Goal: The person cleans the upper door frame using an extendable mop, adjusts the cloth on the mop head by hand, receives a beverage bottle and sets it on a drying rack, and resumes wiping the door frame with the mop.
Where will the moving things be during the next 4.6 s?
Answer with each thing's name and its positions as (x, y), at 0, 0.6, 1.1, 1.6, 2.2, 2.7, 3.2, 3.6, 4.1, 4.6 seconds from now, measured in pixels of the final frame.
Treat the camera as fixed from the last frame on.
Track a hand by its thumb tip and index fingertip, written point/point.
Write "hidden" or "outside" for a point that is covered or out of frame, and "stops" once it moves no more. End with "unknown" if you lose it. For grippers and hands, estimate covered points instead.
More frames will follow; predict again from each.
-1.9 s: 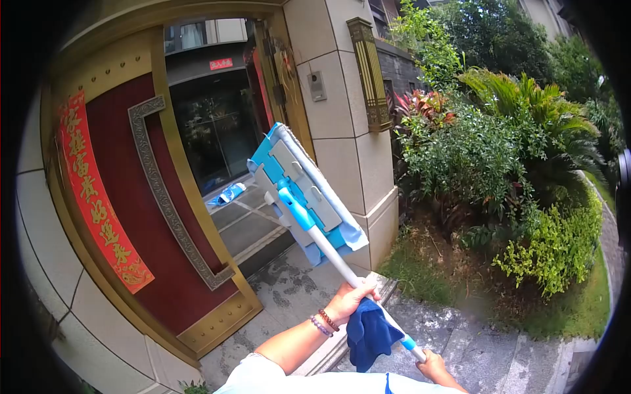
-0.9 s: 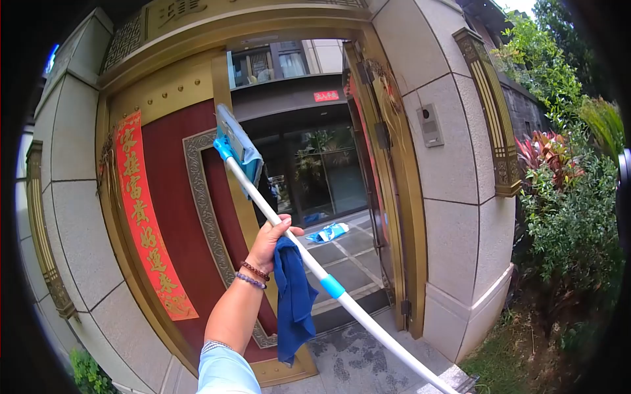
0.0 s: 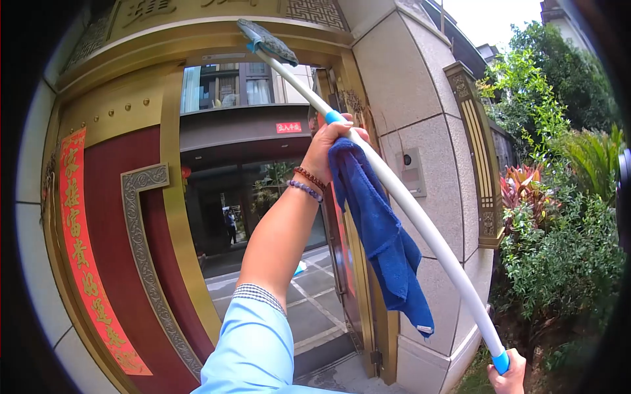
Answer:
blue and white extendable flat mop: (340, 124) (313, 124) (366, 91) (373, 80) (400, 83) (380, 98) (368, 106) (366, 119) (340, 127) (328, 126)
dark blue cloth: (383, 231) (342, 228) (423, 190) (425, 181) (447, 179) (413, 186) (387, 189) (385, 194) (351, 203) (331, 210)
left hand: (345, 126)/(350, 118) (337, 131)/(341, 128) (390, 84)/(395, 97) (398, 72)/(401, 84) (423, 80)/(423, 88) (402, 99)/(396, 104) (384, 107)/(378, 110) (383, 127)/(375, 127) (355, 141)/(349, 138) (345, 137)/(338, 134)
right hand: (493, 365)/(500, 360) (454, 358)/(465, 357) (539, 312)/(548, 305) (562, 298)/(571, 290) (548, 301)/(556, 295) (501, 304)/(508, 300) (451, 306)/(459, 305) (424, 303)/(432, 304) (391, 304)/(402, 303) (397, 284)/(406, 281)

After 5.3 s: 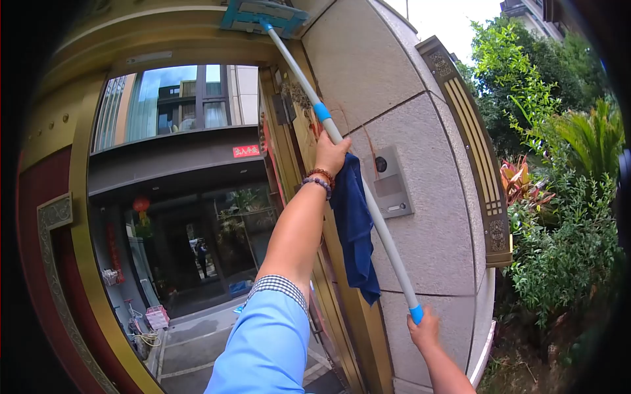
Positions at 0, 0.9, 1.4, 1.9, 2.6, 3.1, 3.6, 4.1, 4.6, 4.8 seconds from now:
blue and white extendable flat mop: (329, 126) (185, 108) (290, 120) (320, 129) (260, 134) (165, 79) (108, 66) (46, 140) (40, 157) hidden
dark blue cloth: (354, 223) (207, 214) (332, 202) (336, 238) (306, 293) (244, 367) (144, 278) (83, 320) (70, 344) (64, 305)
left hand: (347, 138)/(339, 134) (214, 116)/(207, 118) (312, 133)/(302, 127) (337, 145)/(326, 137) (296, 173)/(280, 159) (220, 166)/(215, 147) (135, 118)/(139, 112) (60, 195)/(65, 185) (44, 229)/(50, 207) (36, 188)/(41, 181)
right hand: (410, 315)/(421, 315) (370, 317)/(382, 313) (400, 308)/(409, 308) (384, 342)/(396, 343) outside outside outside/(201, 389) (138, 393)/(147, 388) (146, 393)/(157, 391) (125, 358)/(136, 354)

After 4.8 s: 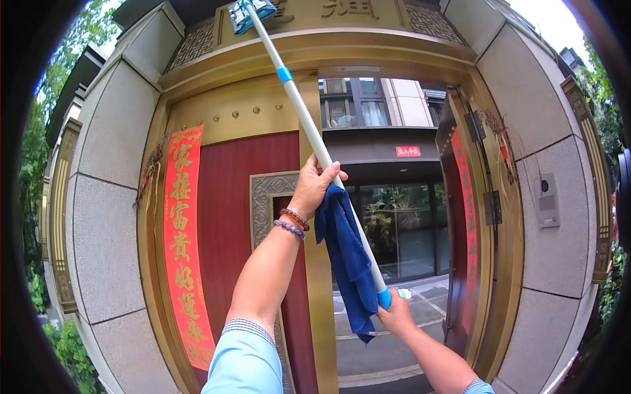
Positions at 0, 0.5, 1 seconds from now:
blue and white extendable flat mop: (307, 122) (331, 125) (406, 157)
dark blue cloth: (347, 256) (345, 242) (435, 265)
left hand: (337, 163)/(334, 158) (363, 153)/(353, 153) (436, 195)/(425, 186)
right hand: (375, 301)/(385, 298) (405, 278)/(416, 274) (448, 318)/(455, 315)

